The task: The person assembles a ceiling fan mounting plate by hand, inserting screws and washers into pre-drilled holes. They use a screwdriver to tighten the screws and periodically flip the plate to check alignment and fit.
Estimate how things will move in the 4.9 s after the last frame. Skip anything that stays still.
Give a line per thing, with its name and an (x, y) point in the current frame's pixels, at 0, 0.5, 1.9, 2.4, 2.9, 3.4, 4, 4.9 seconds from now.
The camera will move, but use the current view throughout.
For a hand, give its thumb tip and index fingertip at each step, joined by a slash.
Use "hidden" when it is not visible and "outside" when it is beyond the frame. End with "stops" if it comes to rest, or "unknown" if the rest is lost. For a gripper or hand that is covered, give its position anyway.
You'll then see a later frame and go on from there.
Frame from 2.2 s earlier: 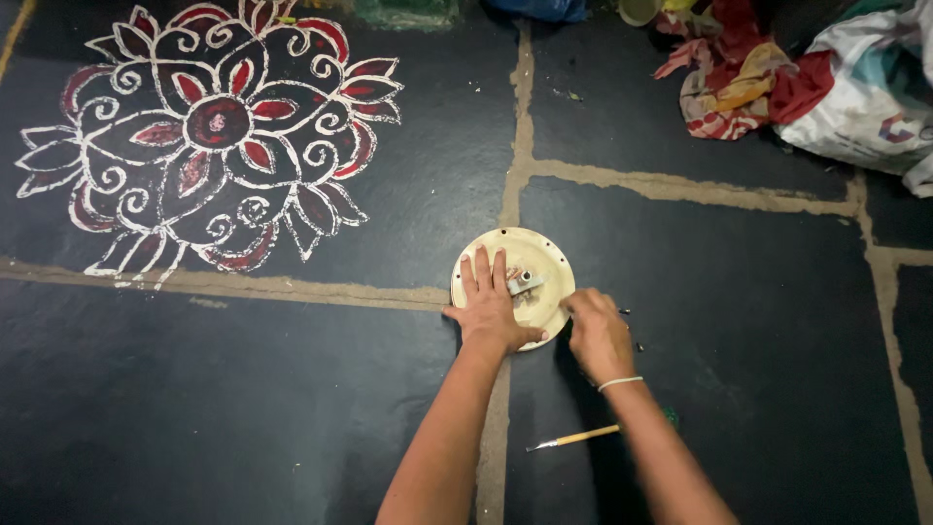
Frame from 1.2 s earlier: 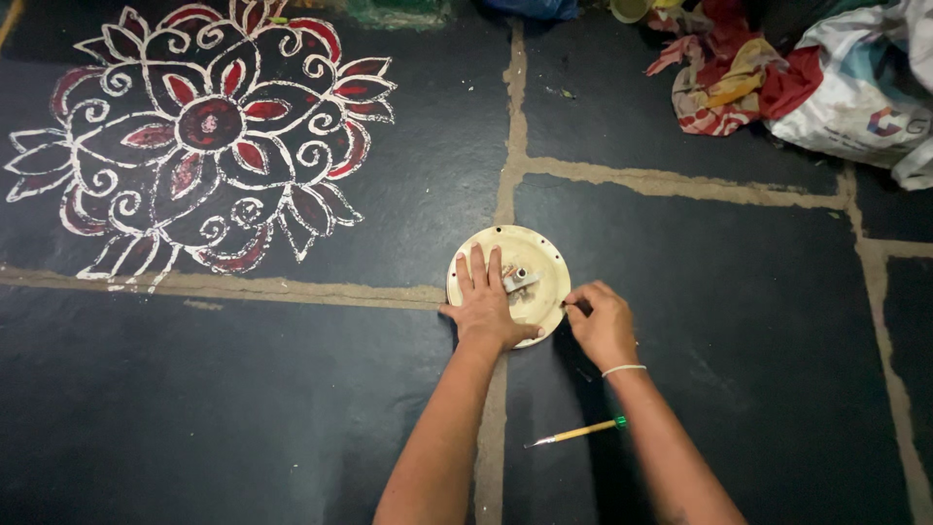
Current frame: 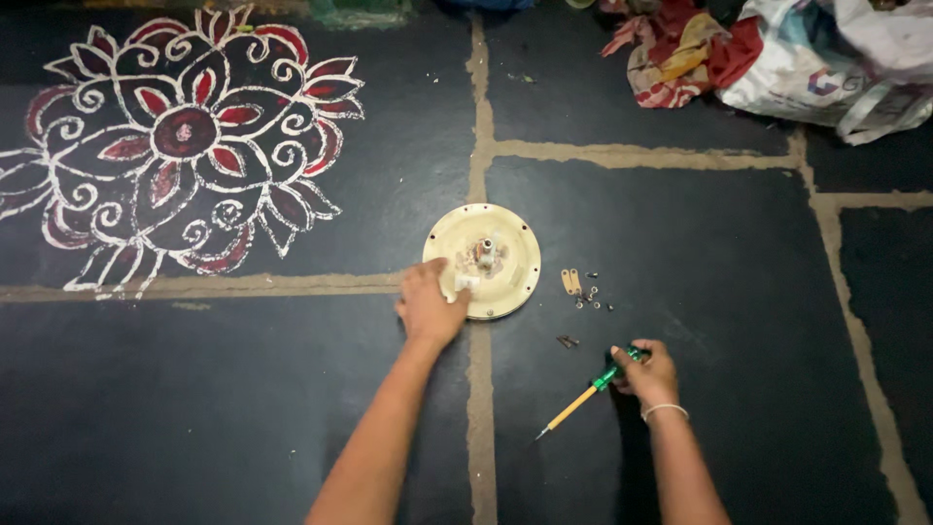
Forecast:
green-handled screwdriver with yellow shaft: (595, 388) (604, 327) (587, 269) (581, 268) (576, 268) (574, 272) (574, 271) (554, 275)
small metal screw: (488, 312) hidden (533, 280) stops
left hand: (471, 293)/(441, 258) (471, 305)/(444, 271) (515, 310)/(464, 234) stops
right hand: (612, 353)/(629, 348) (647, 306)/(645, 302) (623, 280)/(619, 257) (614, 289)/(601, 268) (611, 295)/(591, 273) (610, 299)/(589, 276) (610, 299)/(589, 275) (589, 261)/(566, 290)

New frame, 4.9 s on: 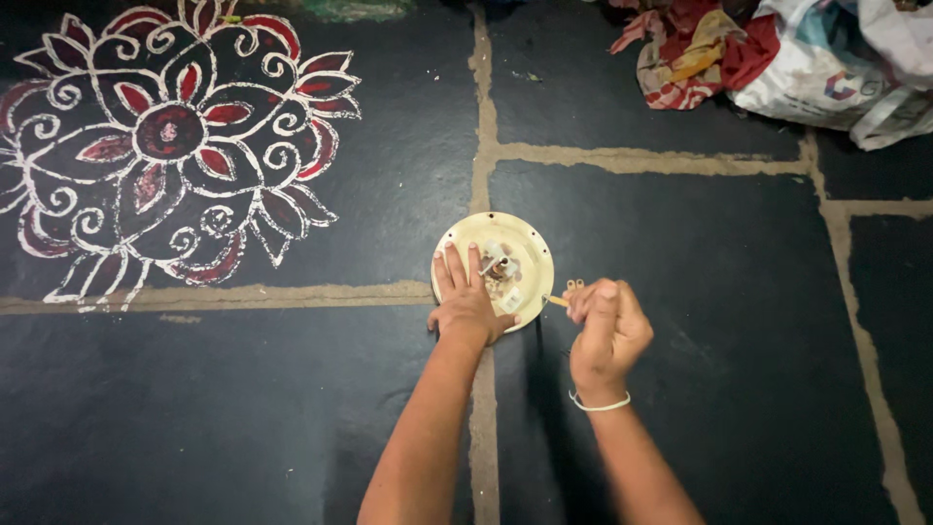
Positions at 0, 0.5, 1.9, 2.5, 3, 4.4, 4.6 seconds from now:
green-handled screwdriver with yellow shaft: (580, 306) (581, 306) (616, 296) (606, 294) (586, 307) (580, 318) (597, 313)
right hand: (609, 283)/(584, 311) (610, 276)/(608, 326) (713, 265)/(679, 293) (684, 260)/(650, 290) (635, 294)/(612, 322) (626, 310)/(610, 342) (659, 299)/(638, 331)

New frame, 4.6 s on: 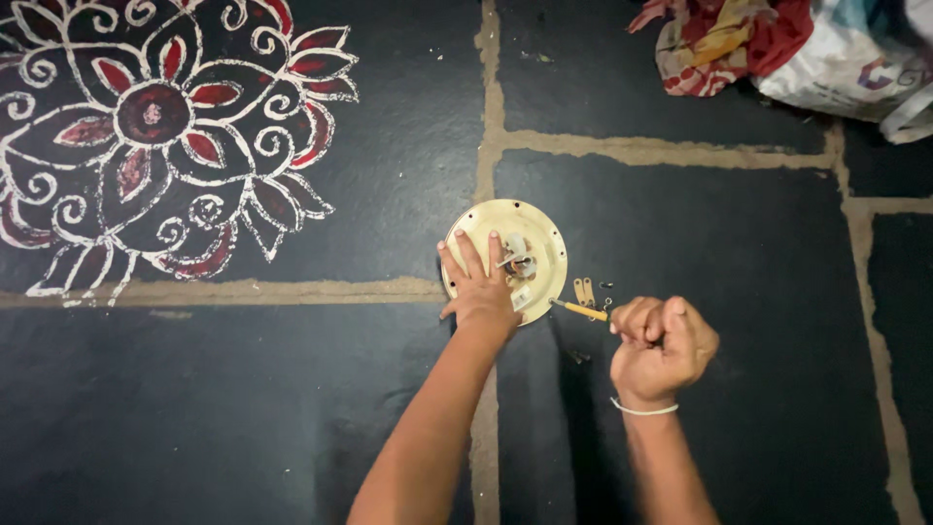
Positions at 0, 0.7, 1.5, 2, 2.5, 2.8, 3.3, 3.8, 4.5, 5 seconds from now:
round cream fan plate: (504, 262) (499, 256) (504, 255) (502, 257) (498, 259) (527, 261) (506, 257) stops
green-handled screwdriver with yellow shaft: (612, 318) (591, 302) (632, 291) (602, 308) (597, 303) (579, 429) (649, 310) (632, 302) (628, 306) (616, 314)
right hand: (680, 305)/(655, 338) (616, 277)/(631, 313) (691, 253)/(679, 273) (662, 297)/(620, 319) (630, 287)/(635, 321) (583, 377)/(597, 397) (735, 279)/(710, 322) (706, 274)/(686, 312) (705, 275)/(679, 313) (681, 299)/(657, 334)

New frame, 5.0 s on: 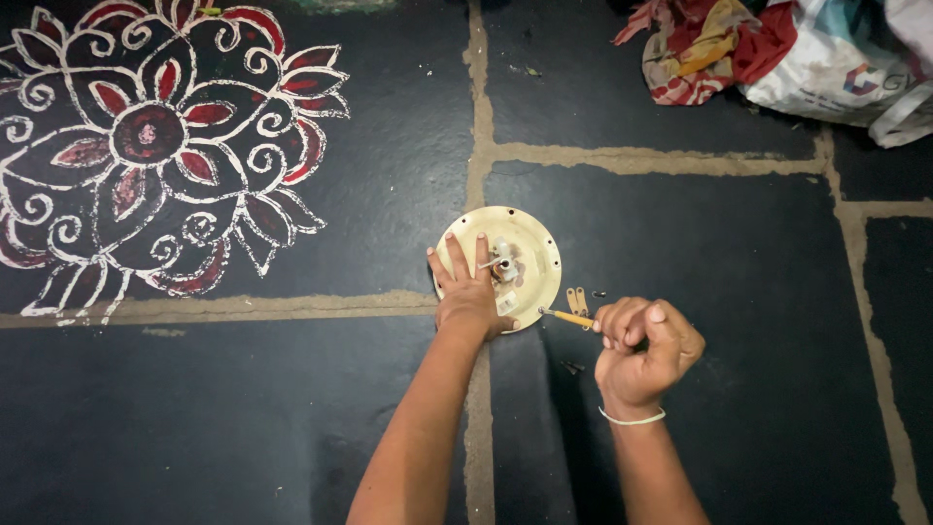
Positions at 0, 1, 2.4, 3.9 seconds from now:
green-handled screwdriver with yellow shaft: (598, 325) (554, 328) (593, 308) (607, 320)
left hand: (518, 331)/(482, 240) (507, 314)/(485, 228) (514, 332)/(483, 232) (520, 331)/(486, 230)
right hand: (659, 309)/(638, 344) (536, 329)/(547, 337) (666, 255)/(627, 299) (725, 284)/(645, 339)

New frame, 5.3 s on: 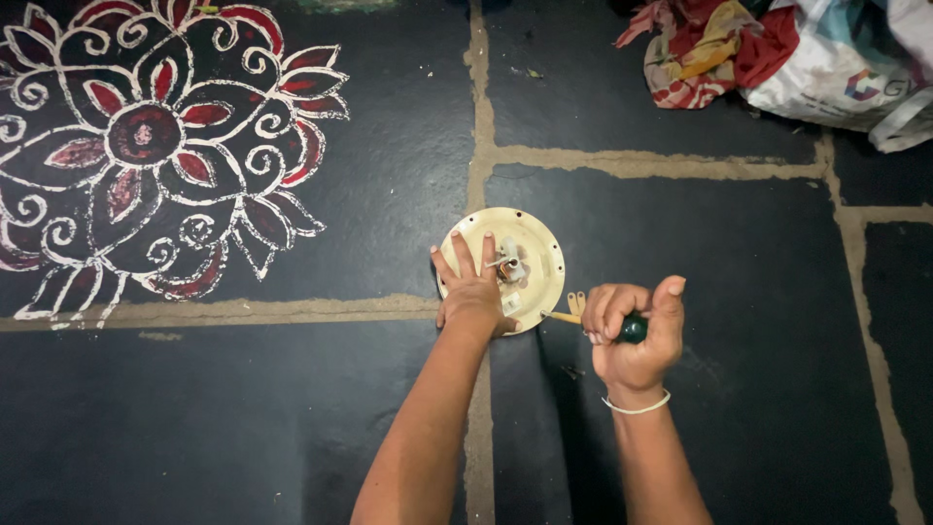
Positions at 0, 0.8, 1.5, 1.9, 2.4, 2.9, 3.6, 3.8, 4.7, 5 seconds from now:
green-handled screwdriver with yellow shaft: (595, 322) (595, 321) (604, 331) (586, 339) (586, 333) (600, 325) (597, 317) (596, 318) (588, 323) (584, 320)
right hand: (688, 284)/(619, 336) (691, 283)/(617, 336) (740, 344)/(648, 322) (668, 326)/(611, 352) (621, 310)/(618, 357) (719, 308)/(662, 320) (710, 307)/(629, 321) (671, 278)/(629, 311) (610, 347)/(598, 318) (590, 335)/(602, 312)

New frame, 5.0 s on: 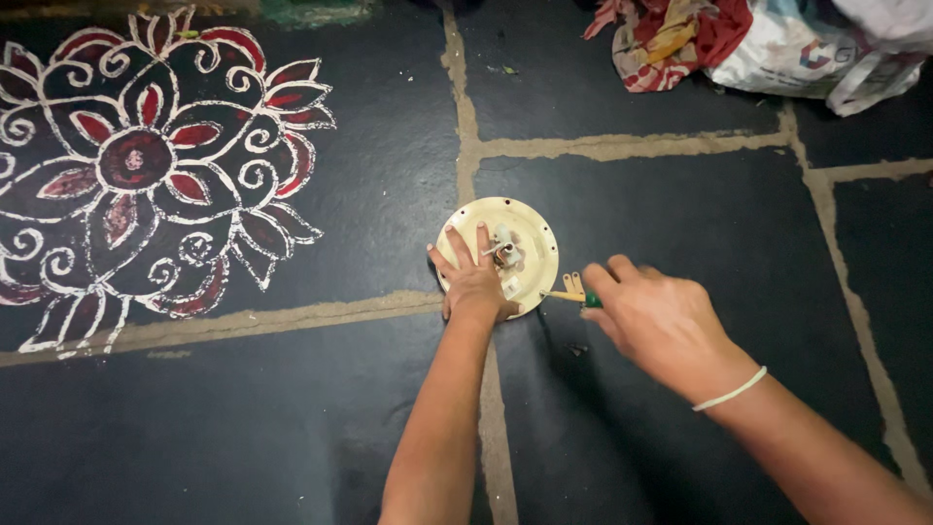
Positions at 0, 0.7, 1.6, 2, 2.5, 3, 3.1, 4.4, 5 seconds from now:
green-handled screwdriver with yellow shaft: (588, 299) (589, 294) (592, 300) (593, 299) (596, 306) (592, 398) (576, 388) (551, 358) (551, 358)
right hand: (595, 313)/(605, 289) (621, 309)/(602, 297) (624, 321)/(608, 305) (629, 320)/(619, 306) (626, 319)/(616, 307) (613, 415)/(615, 399) (599, 404)/(599, 383) (547, 309)/(539, 301) (552, 301)/(541, 293)

